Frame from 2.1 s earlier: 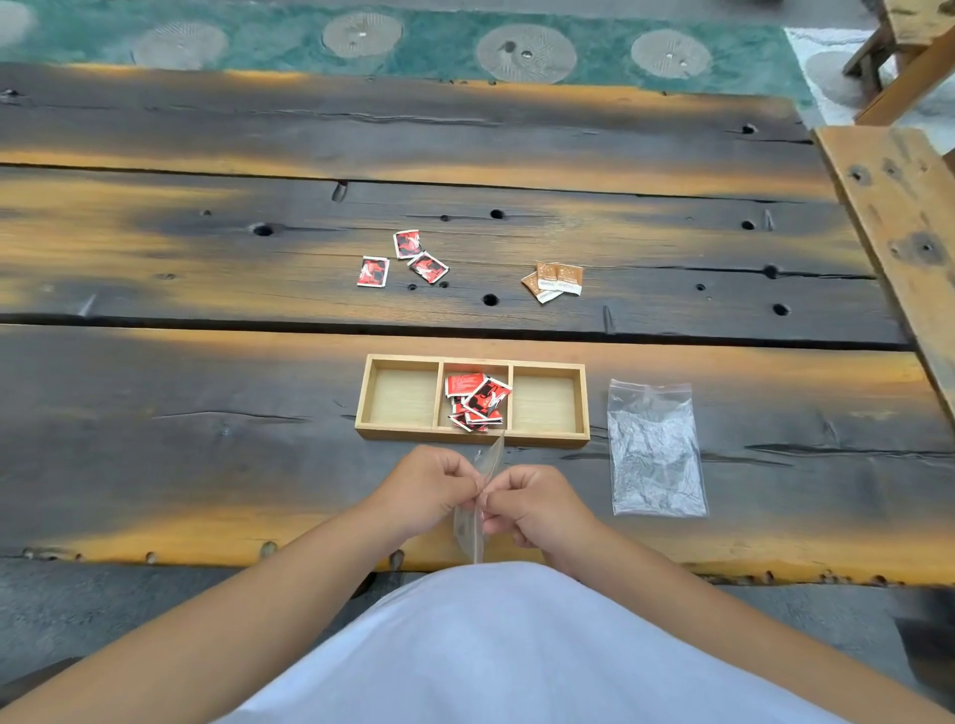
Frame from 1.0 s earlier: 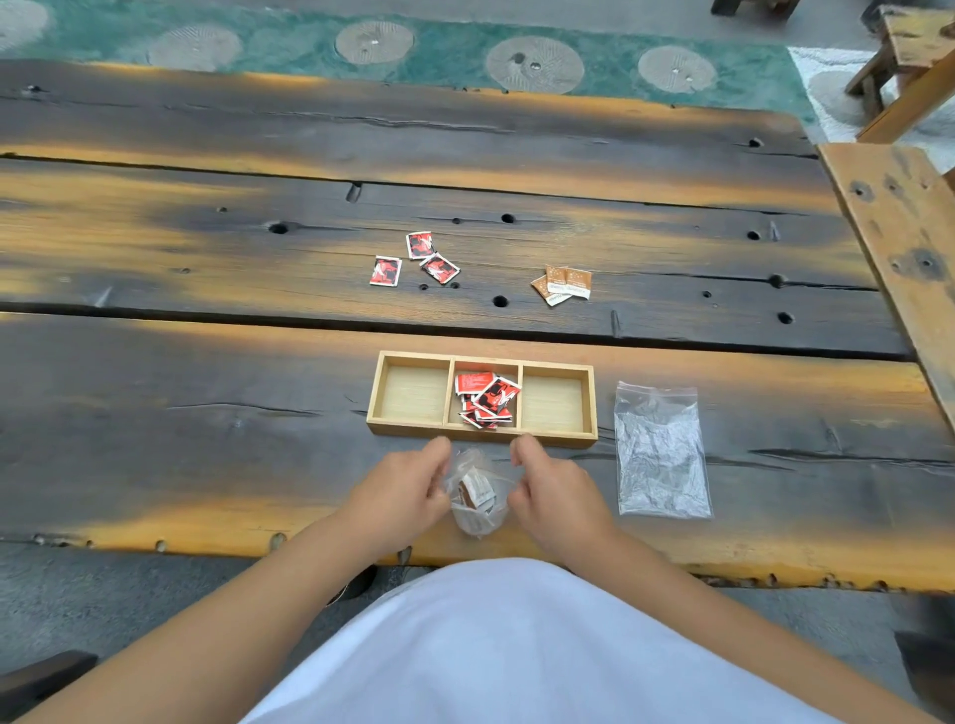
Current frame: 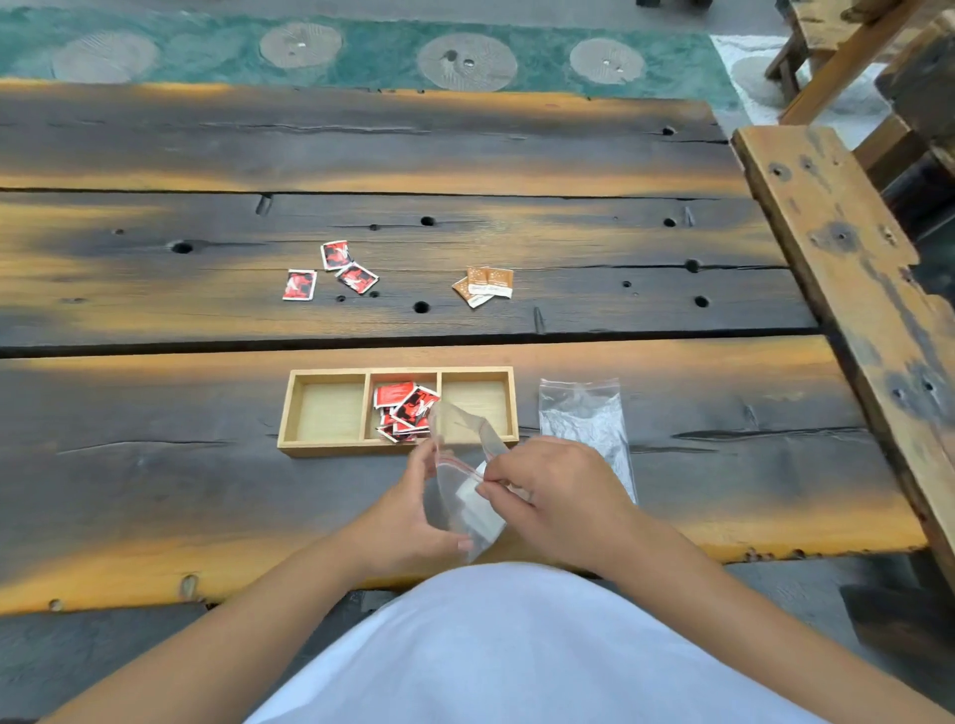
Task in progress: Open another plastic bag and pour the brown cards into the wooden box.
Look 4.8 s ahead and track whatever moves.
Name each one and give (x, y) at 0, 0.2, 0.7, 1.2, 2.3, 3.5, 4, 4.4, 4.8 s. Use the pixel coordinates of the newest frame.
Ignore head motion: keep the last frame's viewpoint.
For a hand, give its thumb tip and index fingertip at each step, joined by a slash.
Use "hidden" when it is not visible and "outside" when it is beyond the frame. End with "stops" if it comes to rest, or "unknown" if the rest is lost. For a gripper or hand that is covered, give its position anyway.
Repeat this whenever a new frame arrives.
clear zip plastic bag: (467, 478) (471, 429) (482, 449) (485, 442) (488, 428) (555, 447) (580, 442) (584, 450) (581, 436)
large bunch of brown and white cards: (477, 508) (485, 473) (491, 499) (486, 463) (479, 407) stops
left hand: (476, 545)/(453, 444) (508, 504)/(503, 447) (490, 491)/(507, 467) (481, 455)/(486, 447) (472, 431)/(482, 425) (553, 477)/(541, 427) (568, 477)/(547, 406) (571, 485)/(568, 441) (561, 483)/(579, 448)
right hand: (484, 480)/(488, 487) (494, 435)/(492, 426) (501, 461)/(503, 477) (504, 452)/(498, 457) (518, 421)/(509, 425) (584, 461)/(578, 452) (608, 448)/(621, 424) (620, 460)/(618, 458) (607, 445)/(626, 425)

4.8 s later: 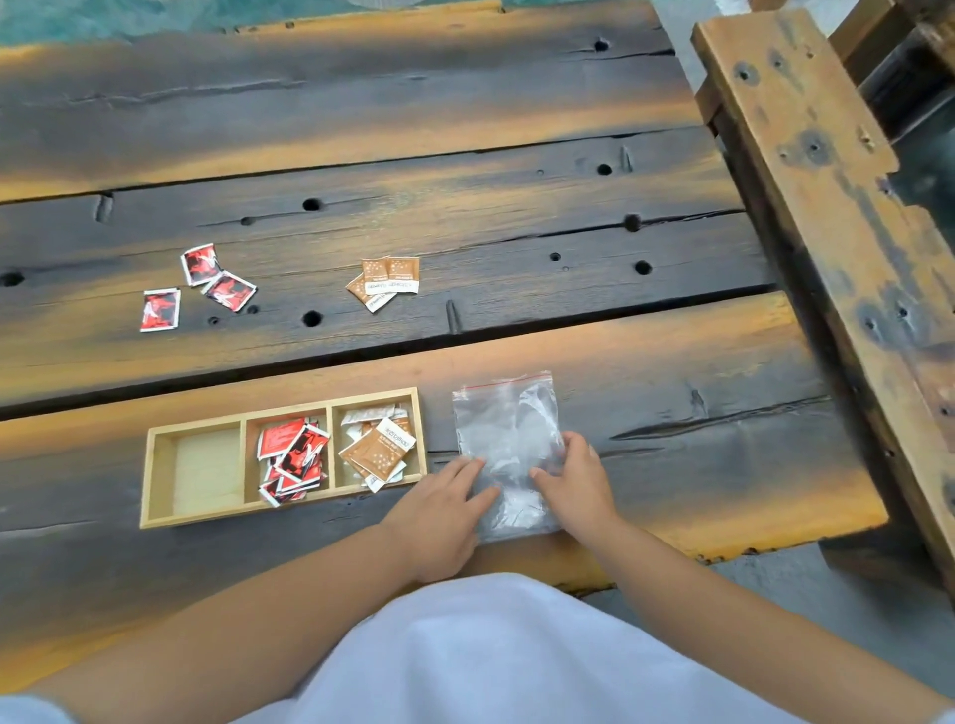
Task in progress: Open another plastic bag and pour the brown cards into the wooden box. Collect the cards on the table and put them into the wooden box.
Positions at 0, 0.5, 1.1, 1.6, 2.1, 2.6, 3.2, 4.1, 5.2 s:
small stack of brown and white cards: (385, 281) (385, 281) (385, 281) (385, 281) (385, 281) (377, 281) (373, 297) (377, 414) (372, 428)
left hand: (476, 527)/(498, 478) (469, 536)/(496, 490) (465, 532)/(491, 491) (427, 462)/(437, 416) (369, 336)/(362, 294) (357, 287)/(340, 283) (381, 304)/(379, 287) (357, 422)/(362, 391) (350, 487)/(362, 474)
right hand: (532, 468)/(556, 437) (525, 527)/(503, 484) (532, 500)/(527, 474) (463, 437)/(460, 404) (406, 324)/(426, 307) (380, 279)/(407, 271) (363, 319)/(385, 283) (381, 421)/(370, 394) (400, 480)/(389, 450)

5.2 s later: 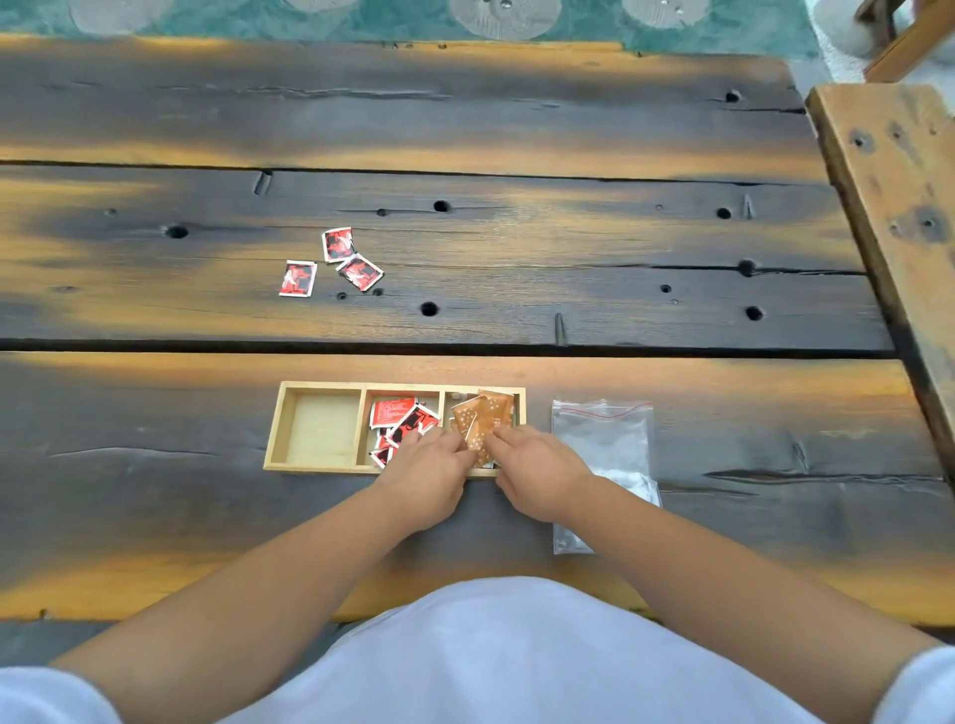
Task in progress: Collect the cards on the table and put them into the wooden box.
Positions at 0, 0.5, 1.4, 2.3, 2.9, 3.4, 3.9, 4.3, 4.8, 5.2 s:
red and black card: (298, 278) (298, 278) (298, 278) (308, 279) (324, 252) (339, 258) (325, 257) (330, 283) (366, 376) (401, 410)
red and black card: (360, 272) (360, 272) (360, 272) (356, 270) (373, 247) (356, 240) (337, 267) (331, 282) (366, 379) (398, 413)
red and black card: (339, 245) (339, 245) (339, 245) (339, 245) (344, 240) (339, 238) (326, 245) (336, 284) (375, 379) (408, 410)
left hand: (459, 468)/(467, 459) (407, 488)/(420, 434) (267, 417)/(265, 358) (295, 283)/(303, 279) (310, 243)/(319, 223) (333, 245)/(332, 221) (321, 255)/(323, 236) (321, 277)/(325, 263) (352, 376)/(366, 369) (379, 460)/(387, 416)
right hand: (504, 472)/(493, 442) (458, 492)/(465, 429) (306, 423)/(329, 364) (355, 273)/(376, 262) (378, 246)/(376, 262) (364, 238)/(365, 236) (342, 253)/(332, 247) (331, 288)/(334, 273) (360, 391)/(368, 370) (411, 428)/(409, 405)

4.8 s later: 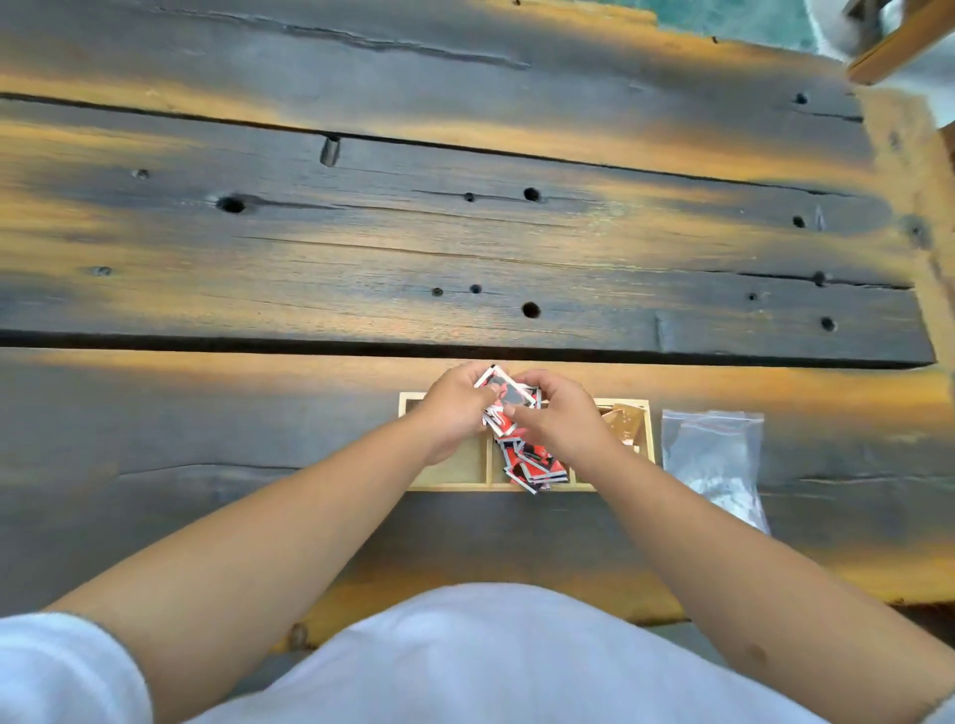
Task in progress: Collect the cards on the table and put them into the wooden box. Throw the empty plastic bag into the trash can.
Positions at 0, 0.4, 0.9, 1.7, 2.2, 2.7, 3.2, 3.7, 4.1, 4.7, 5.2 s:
clear zip plastic bag: (715, 463) (715, 463) (715, 463) (715, 463) (715, 463) (715, 463) (759, 502) (744, 509) (761, 529) (761, 562) (712, 620)
clear zip plastic bag: hidden hidden hidden hidden hidden hidden hidden (719, 500) (732, 518) (731, 545) (685, 600)
red and black card: (504, 391) (537, 426) (525, 436) (522, 428) stops
red and black card: (509, 396) (544, 438) (541, 452) hidden hidden hidden hidden hidden hidden hidden hidden
red and black card: (504, 391) (535, 424) (523, 434) hidden hidden hidden hidden hidden hidden hidden hidden
left hand: (496, 392)/(514, 386) (530, 482)/(526, 432) (514, 466)/(514, 462) (514, 471)/(516, 468) (588, 513)/(564, 436) (706, 558)/(697, 478) (741, 535)/(718, 480) (701, 498)/(681, 492) (702, 510)/(708, 515) (676, 544)/(691, 540) (617, 573)/(637, 565)
right hand: (505, 409)/(507, 385) (552, 445)/(543, 419) (558, 469)/(539, 447) (560, 520)/(540, 471) (588, 532)/(601, 457) (705, 547)/(733, 484) (740, 525)/(753, 480) (739, 499)/(761, 507) (745, 519)/(768, 526) (763, 524)/(770, 529) (709, 536)/(714, 545)

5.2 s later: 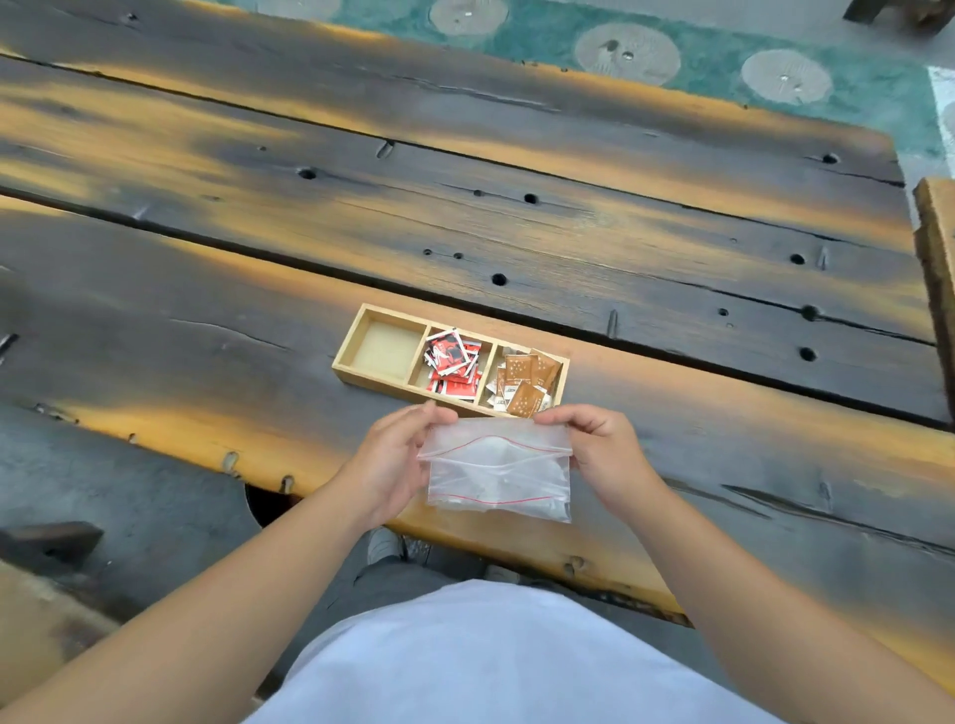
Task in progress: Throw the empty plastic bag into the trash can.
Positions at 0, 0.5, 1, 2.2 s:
clear zip plastic bag: (498, 469) (372, 487) (218, 541) (262, 506)
clear zip plastic bag: (498, 469) (369, 488) (213, 542) (261, 506)
left hand: (439, 418)/(461, 421) (322, 488)/(322, 444) (166, 537)/(165, 538) (256, 519)/(251, 523)
right hand: (548, 436)/(533, 426) (388, 450)/(408, 432) (238, 529)/(227, 520) (280, 514)/(269, 516)

